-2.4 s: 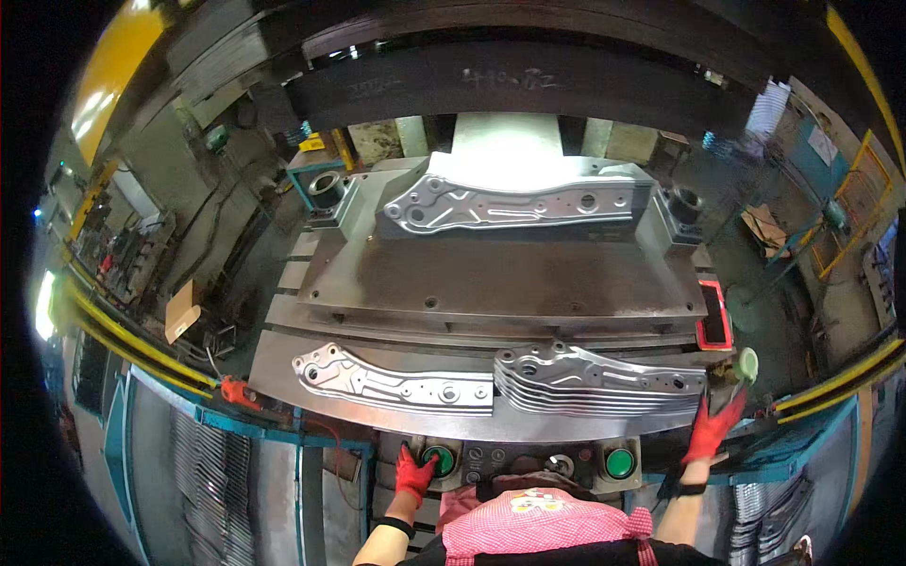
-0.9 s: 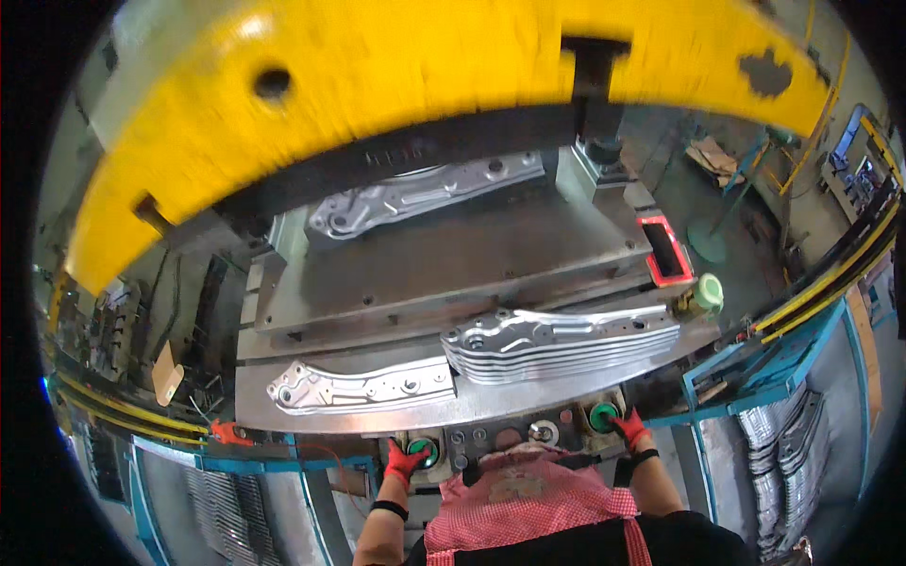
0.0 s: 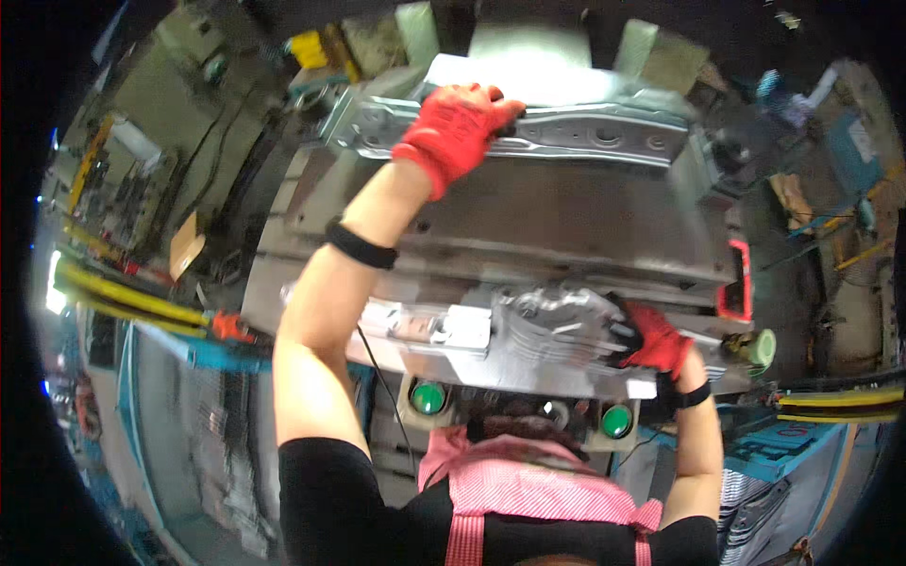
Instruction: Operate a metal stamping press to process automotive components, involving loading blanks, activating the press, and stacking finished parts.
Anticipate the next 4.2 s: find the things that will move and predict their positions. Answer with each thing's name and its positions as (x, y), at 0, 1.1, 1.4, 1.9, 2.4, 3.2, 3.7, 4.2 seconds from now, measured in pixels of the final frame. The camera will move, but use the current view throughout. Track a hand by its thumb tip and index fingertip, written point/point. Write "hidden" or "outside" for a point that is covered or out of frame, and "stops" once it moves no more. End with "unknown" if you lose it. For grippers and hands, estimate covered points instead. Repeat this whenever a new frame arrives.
stamped metal bracket: (512, 133) (383, 320) stops
stamped metal bracket: (609, 325) (533, 117) (534, 123) (529, 125) (529, 125) (529, 125) (529, 125) (520, 123)
left hand: (486, 133)/(517, 108) (380, 320)/(373, 284) (363, 391)/(345, 367) (440, 389)/(405, 369) (435, 397)/(396, 370) (432, 393)/(397, 367) (373, 334)/(375, 304) (506, 115)/(524, 97)
right hand: (620, 369)/(623, 300) (532, 114)/(499, 85) (536, 156)/(522, 81) (717, 391)/(754, 398) (606, 420)/(640, 412) (605, 419)/(639, 411) (681, 369)/(732, 333) (610, 374)/(616, 306)

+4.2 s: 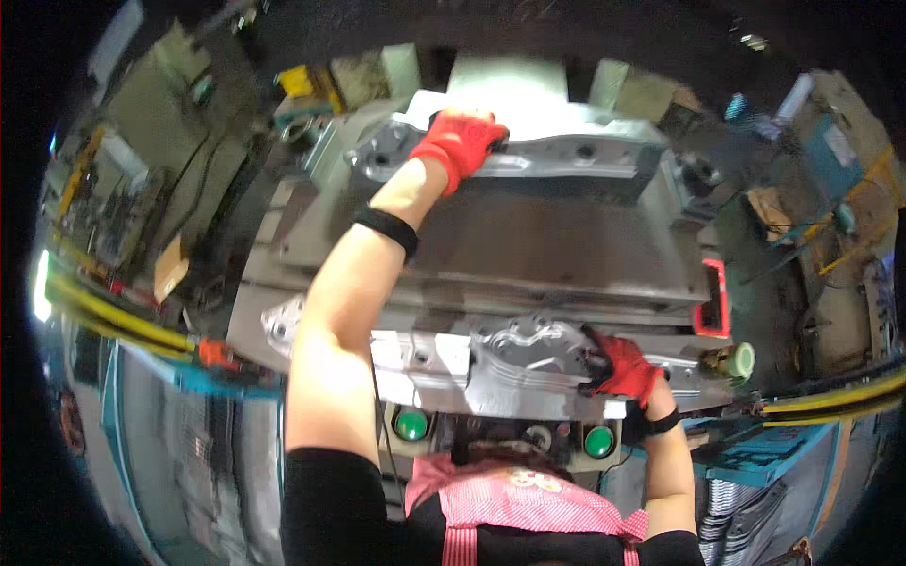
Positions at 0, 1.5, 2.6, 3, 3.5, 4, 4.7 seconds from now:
stamped metal bracket: (495, 156) (370, 339) (370, 339) (370, 339) (370, 339) (370, 339) hidden
stamped metal bracket: (589, 358) (508, 156) (507, 153) (507, 153) (507, 153) (500, 157) (356, 326)
left hand: (482, 149)/(500, 130) (367, 422)/(338, 401) (418, 426)/(378, 394) (417, 421)/(381, 392) (396, 428)/(384, 401) (488, 169)/(502, 127) (327, 323)/(344, 307)
right hand: (591, 395)/(594, 329) (509, 189)/(503, 123) (591, 443)/(626, 429) (592, 441)/(624, 428) (648, 431)/(677, 430) (587, 395)/(593, 332) (599, 393)/(601, 330)

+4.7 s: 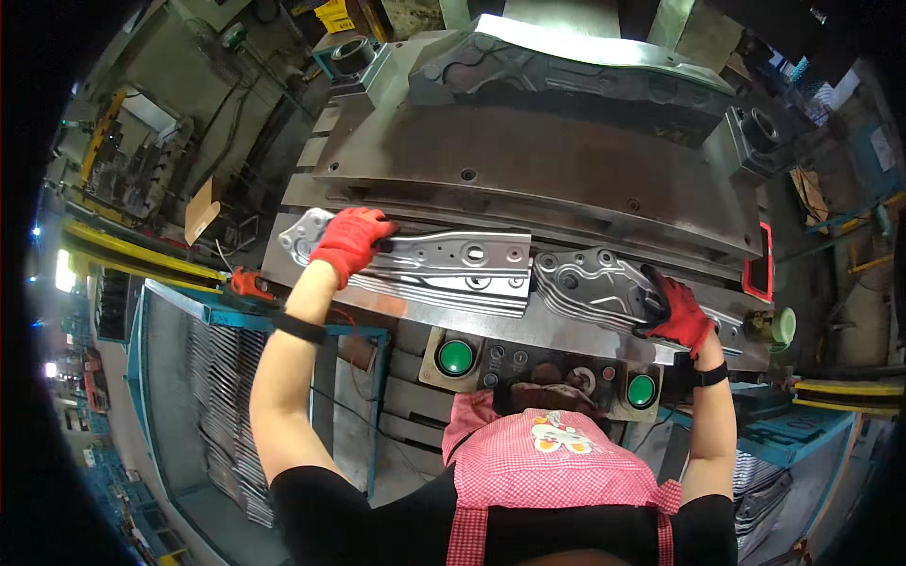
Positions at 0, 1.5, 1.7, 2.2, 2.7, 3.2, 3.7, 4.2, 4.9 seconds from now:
stamped metal bracket: (403, 250) (424, 260) (424, 260) (424, 260) (424, 260) (424, 260) (424, 260) hidden hidden
stamped metal bracket: (646, 300) (556, 88) (556, 88) (556, 88) (556, 88) (556, 88) (552, 90) (392, 242) (408, 252)
stamped metal bracket: hidden (635, 302) (635, 302) (635, 302) (635, 302) (635, 302) (638, 309) (644, 303) (624, 122)
left hand: (374, 246)/(393, 229) (459, 358)/(419, 336) (453, 360)/(415, 335) (455, 356)/(422, 331) (453, 354)/(421, 327) (383, 248)/(344, 211) (543, 70)/(556, 57) (356, 231)/(384, 213) (389, 260)/(367, 225)
right hand: (648, 338)/(654, 271) (701, 389)/(728, 397) (630, 392)/(654, 388) (628, 393)/(657, 389) (627, 390)/(655, 386) (684, 343)/(725, 299) (639, 349)/(646, 276) (648, 340)/(655, 272) (614, 155)/(621, 80)

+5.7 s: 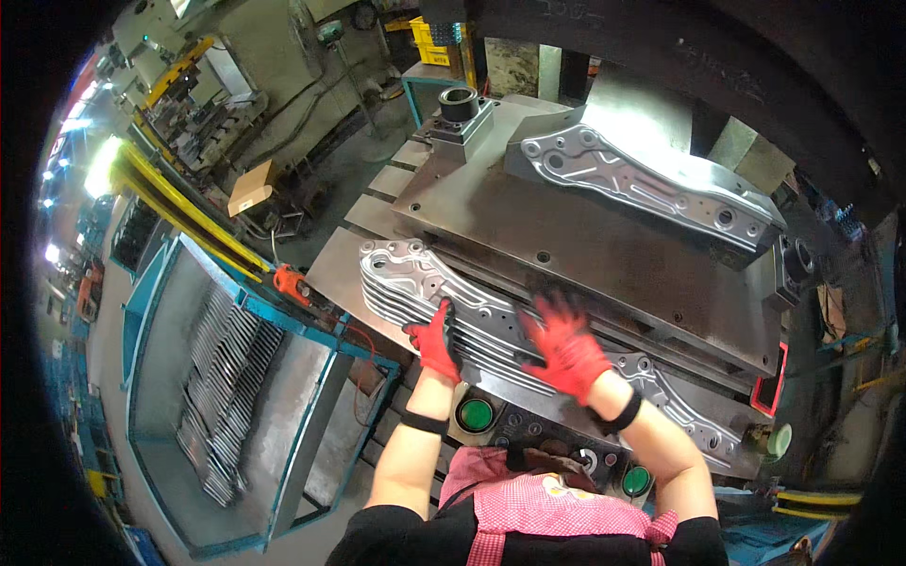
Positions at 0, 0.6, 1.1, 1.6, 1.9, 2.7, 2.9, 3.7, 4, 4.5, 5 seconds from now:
stamped metal bracket: (464, 304) (487, 299) (487, 299) (487, 299) (487, 299) (487, 299) (487, 299) (487, 299) hidden hidden hidden
stamped metal bracket: (647, 187) (647, 187) (647, 187) (647, 187) (647, 187) (647, 187) (647, 187) (492, 258) (469, 284) (474, 285) (479, 288)
stamped metal bracket: (675, 408) (675, 408) (675, 408) (675, 408) (675, 408) (675, 408) (670, 409) (665, 405) (666, 404) (685, 223) (662, 191)
left hand: (444, 316)/(431, 308) (415, 356)/(382, 350) (474, 412)/(442, 374) (477, 416)/(445, 373) (474, 415)/(445, 373) (429, 387)/(450, 360) (587, 284)/(603, 234) (461, 243)/(497, 232) (454, 271)/(480, 262) (448, 304)/(440, 265) (424, 391)/(408, 365)
right hand: (526, 365)/(522, 311) (702, 438)/(743, 428) (623, 483)/(647, 478) (619, 482)/(652, 482) (621, 481)/(650, 479) (665, 474)/(703, 433) (650, 442)/(680, 387) (652, 442)/(677, 383) (660, 441)/(684, 384) (673, 247)/(684, 190) (643, 228)/(655, 167)

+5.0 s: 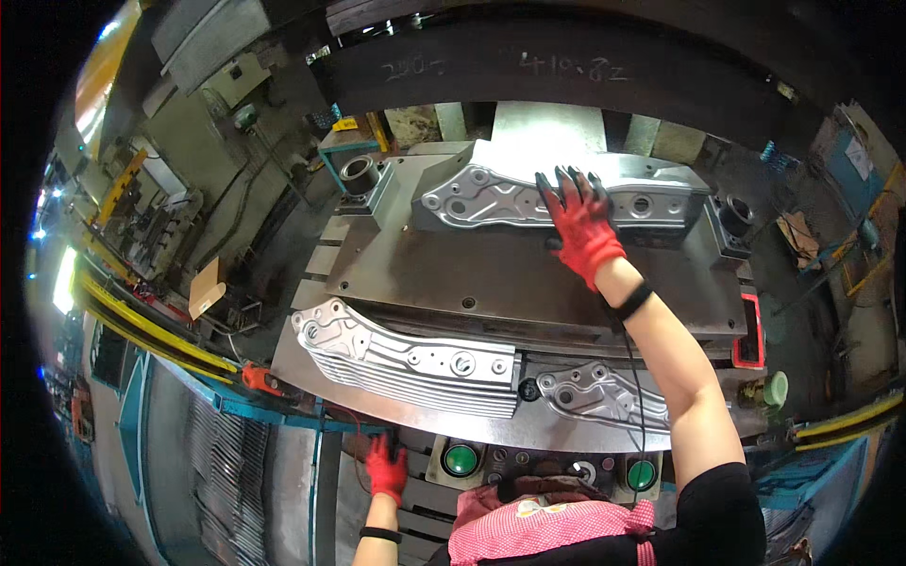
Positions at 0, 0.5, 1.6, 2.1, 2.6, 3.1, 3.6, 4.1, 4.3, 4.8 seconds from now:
stamped metal bracket: (559, 202) (565, 209) (565, 209) (565, 209) (551, 206) (406, 326) (405, 345) stops
stamped metal bracket: (633, 400) (633, 400) (633, 400) (633, 400) (630, 404) (637, 405) (649, 320) (551, 205) (561, 203) (564, 206)
left hand: (405, 454)/(382, 434) (468, 460)/(428, 435) (459, 456)/(424, 432) (371, 405)/(322, 381) (556, 203)/(572, 179) (376, 317)/(400, 301) (400, 349)/(398, 313) (369, 443)/(348, 424) (428, 461)/(404, 440) (459, 459)/(422, 435)
right hand: (554, 244)/(545, 181) (669, 474)/(695, 467) (630, 475)/(661, 465) (692, 442)/(737, 412) (627, 438)/(638, 378) (637, 436)/(644, 375) (647, 357)/(664, 294) (556, 200)/(530, 172) (562, 216)/(548, 171) (671, 466)/(694, 460)

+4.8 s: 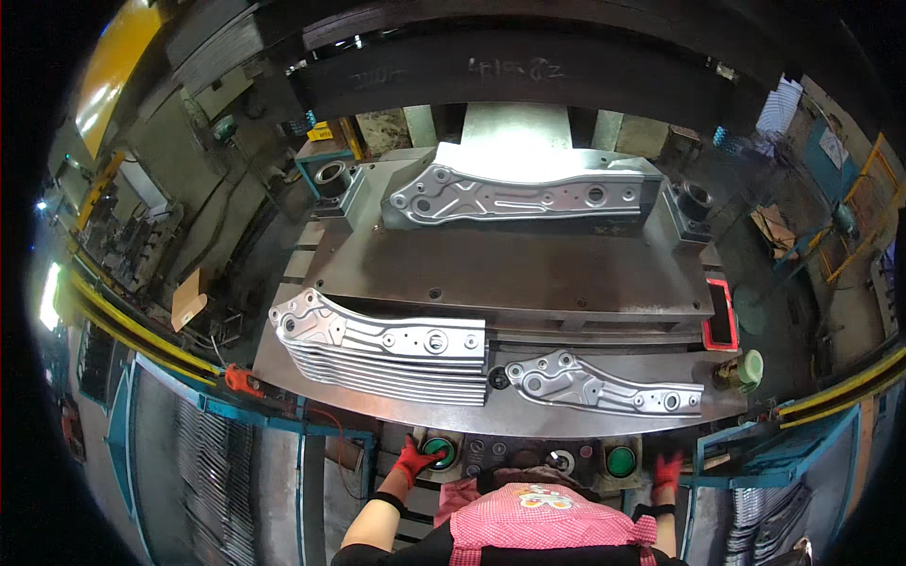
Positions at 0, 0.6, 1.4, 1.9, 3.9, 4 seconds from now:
stamped metal bracket: (604, 391) (604, 391) (604, 391) (606, 390) (520, 202) (518, 203)
left hand: (441, 456)/(405, 435) (444, 454)/(407, 431) (421, 454)/(389, 436) (448, 274)/(444, 227) (404, 450)/(383, 430) (414, 451)/(389, 430)
right hand: (655, 453)/(678, 447) (616, 466)/(642, 453) (621, 457)/(655, 442) (603, 420)/(615, 366) (525, 213)/(513, 170) (526, 244)/(530, 182)

